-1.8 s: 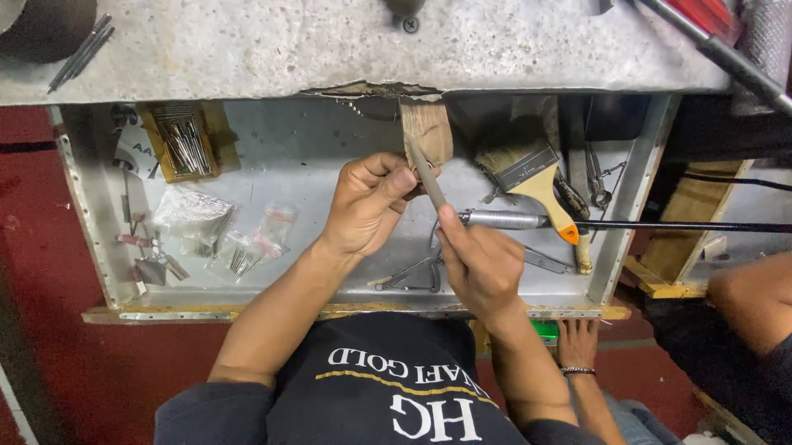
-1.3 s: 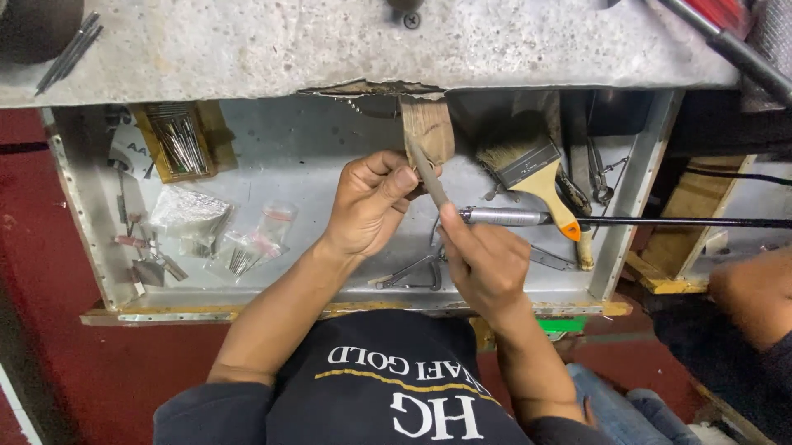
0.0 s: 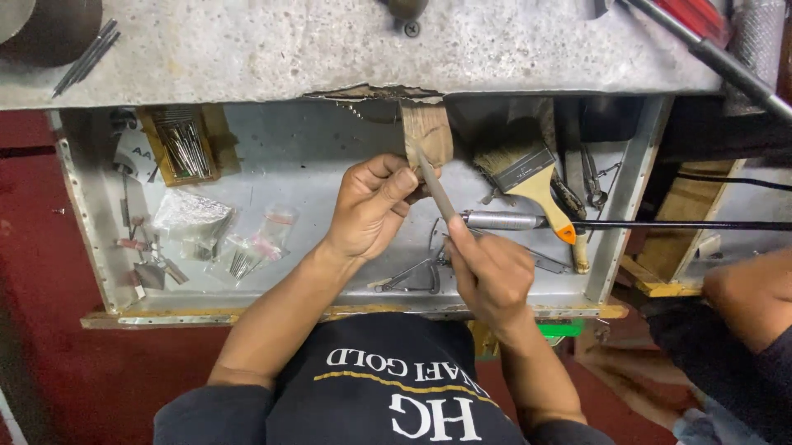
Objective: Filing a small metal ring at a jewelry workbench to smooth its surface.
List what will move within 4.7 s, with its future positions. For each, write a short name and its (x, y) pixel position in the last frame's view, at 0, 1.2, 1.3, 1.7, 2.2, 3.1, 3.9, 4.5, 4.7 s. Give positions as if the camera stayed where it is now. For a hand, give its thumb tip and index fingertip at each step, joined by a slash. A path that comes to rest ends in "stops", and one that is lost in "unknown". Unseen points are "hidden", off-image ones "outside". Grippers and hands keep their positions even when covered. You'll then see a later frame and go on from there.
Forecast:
small gold ring: (420, 176) (415, 178) (415, 178) (416, 177) (415, 177) (409, 247) (389, 242) (363, 225) (366, 228)
pointed metal hand file: (442, 203) (431, 182) (422, 166) (431, 181) (434, 189) (460, 237) (418, 294) stops
paintbrush with orange-tipped handle: (531, 180) (531, 180) (531, 180) (531, 180) (531, 180) (531, 180) (532, 207) (431, 234) (458, 293)
left hand: (412, 173)/(415, 176) (411, 174)/(414, 177) (413, 174)/(416, 180) (412, 173)/(416, 177) (410, 173)/(414, 175) (412, 263)/(375, 219) (384, 255)/(371, 227) (355, 227)/(365, 230) (347, 192)/(366, 187)
right hand: (456, 237)/(450, 217) (447, 219)/(438, 202) (440, 207)/(431, 189) (446, 215)/(439, 197) (445, 222)/(440, 203) (467, 252)/(470, 243) (525, 222)/(554, 217) (424, 198)/(416, 189) (404, 280)/(409, 265)

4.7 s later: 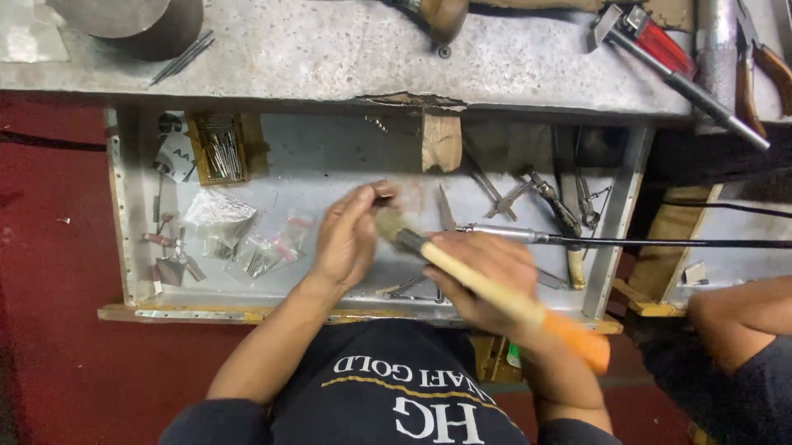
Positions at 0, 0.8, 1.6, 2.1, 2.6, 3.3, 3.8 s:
small gold ring: (388, 220) (401, 233) (419, 317) (413, 195) (425, 155) (432, 167) (436, 165)
pointed metal hand file: (448, 222) (448, 222) (454, 291) (485, 264) (471, 179) stops
paintbrush with orange-tipped handle: (470, 278) (536, 210) (545, 207) stops
left hand: (369, 191)/(385, 188) (398, 243)/(396, 223) (419, 327)/(417, 313) (418, 198)/(413, 184) (422, 162)/(417, 148) (435, 165)/(429, 156) (436, 163)/(430, 156)
right hand: (422, 264)/(428, 249) (559, 219)/(538, 194) (467, 270)/(473, 264) (488, 275)/(490, 259) (462, 256)/(471, 229) (464, 243)/(463, 228) (463, 241)/(458, 227)

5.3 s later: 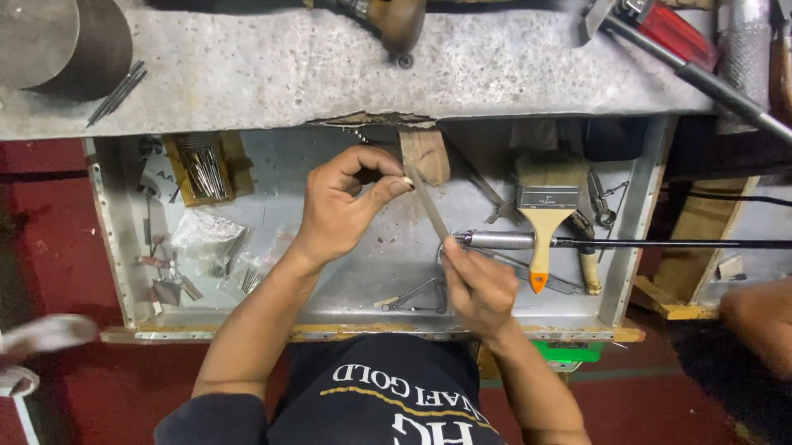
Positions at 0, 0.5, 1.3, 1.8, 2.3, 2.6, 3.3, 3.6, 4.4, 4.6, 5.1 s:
pointed metal hand file: (437, 222) (422, 195) (422, 191) (440, 226) (440, 222) (440, 220) (429, 197) (420, 186) (419, 185) (437, 210) (437, 218)
right hand: (447, 253)/(443, 241) (452, 239)/(443, 222) (451, 235)/(443, 218) (445, 256)/(444, 243) (447, 255)/(446, 242) (448, 257)/(447, 246) (449, 239)/(445, 226) (448, 230)/(443, 217) (455, 230)/(443, 218) (450, 247)/(447, 236) (441, 253)/(442, 239)

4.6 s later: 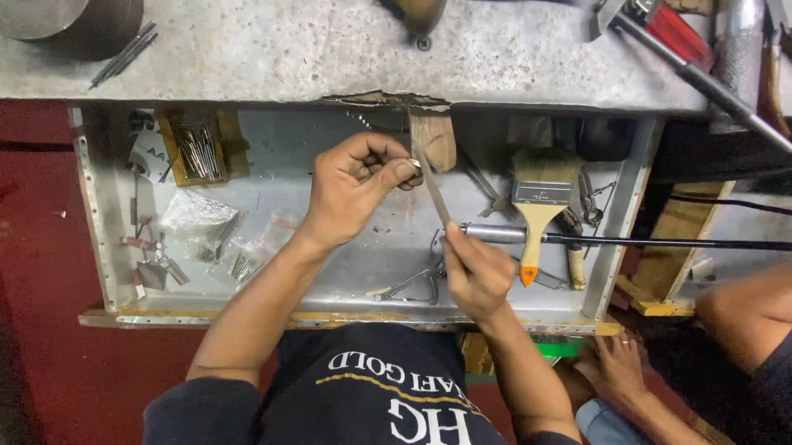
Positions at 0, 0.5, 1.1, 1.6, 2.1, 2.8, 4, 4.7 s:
pointed metal hand file: (438, 200) (439, 207) (431, 171) (442, 210) (429, 177) (434, 185) (425, 167) (437, 197)
right hand: (449, 237)/(448, 225) (441, 243)/(444, 228) (456, 225)/(450, 209) (445, 245)/(446, 231) (445, 226)/(444, 211) (445, 230)/(444, 212) (452, 219)/(446, 205) (449, 235)/(448, 221)

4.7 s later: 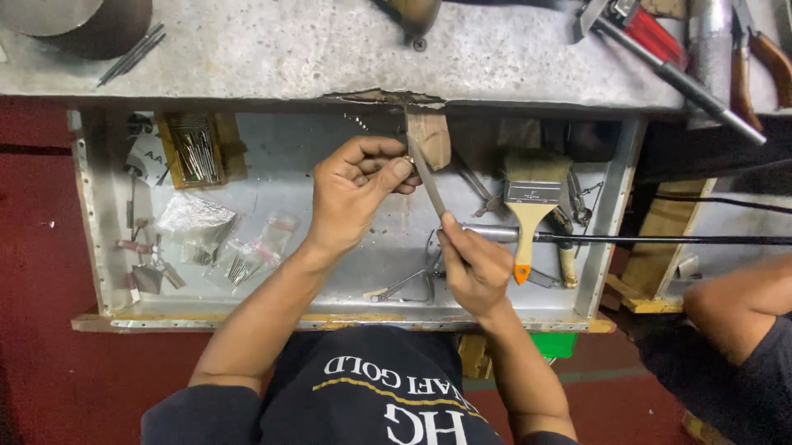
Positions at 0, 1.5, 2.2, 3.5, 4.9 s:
pointed metal hand file: (434, 197) (437, 193) (461, 190) (421, 176) (420, 168)
right hand: (446, 233)/(445, 219) (459, 234)/(452, 222) (476, 233)/(471, 217) (437, 225)/(437, 209) (457, 217)/(448, 200)

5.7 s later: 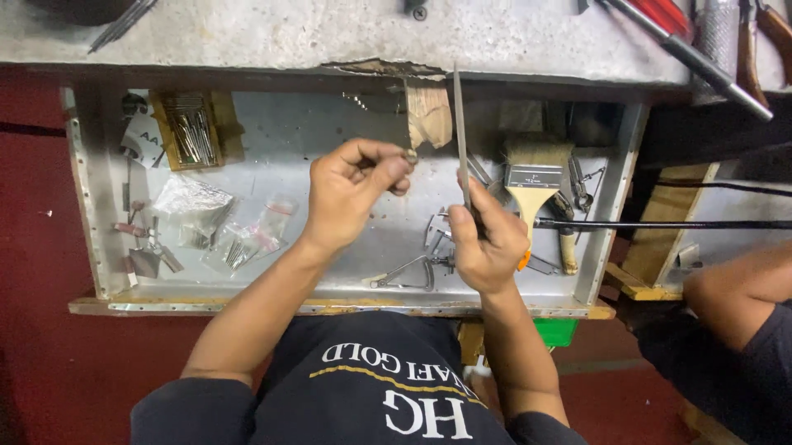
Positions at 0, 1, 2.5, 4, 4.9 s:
pointed metal hand file: (462, 146) (424, 162) (422, 151) (421, 147) (441, 191)
left hand: (402, 161)/(400, 153) (410, 140)/(401, 135) (412, 142)/(407, 134) (414, 141)/(408, 136) (413, 139)/(408, 130)
right hand: (462, 203)/(463, 181) (444, 216)/(445, 195) (446, 204)/(444, 185) (446, 195)/(441, 178) (453, 228)/(451, 213)

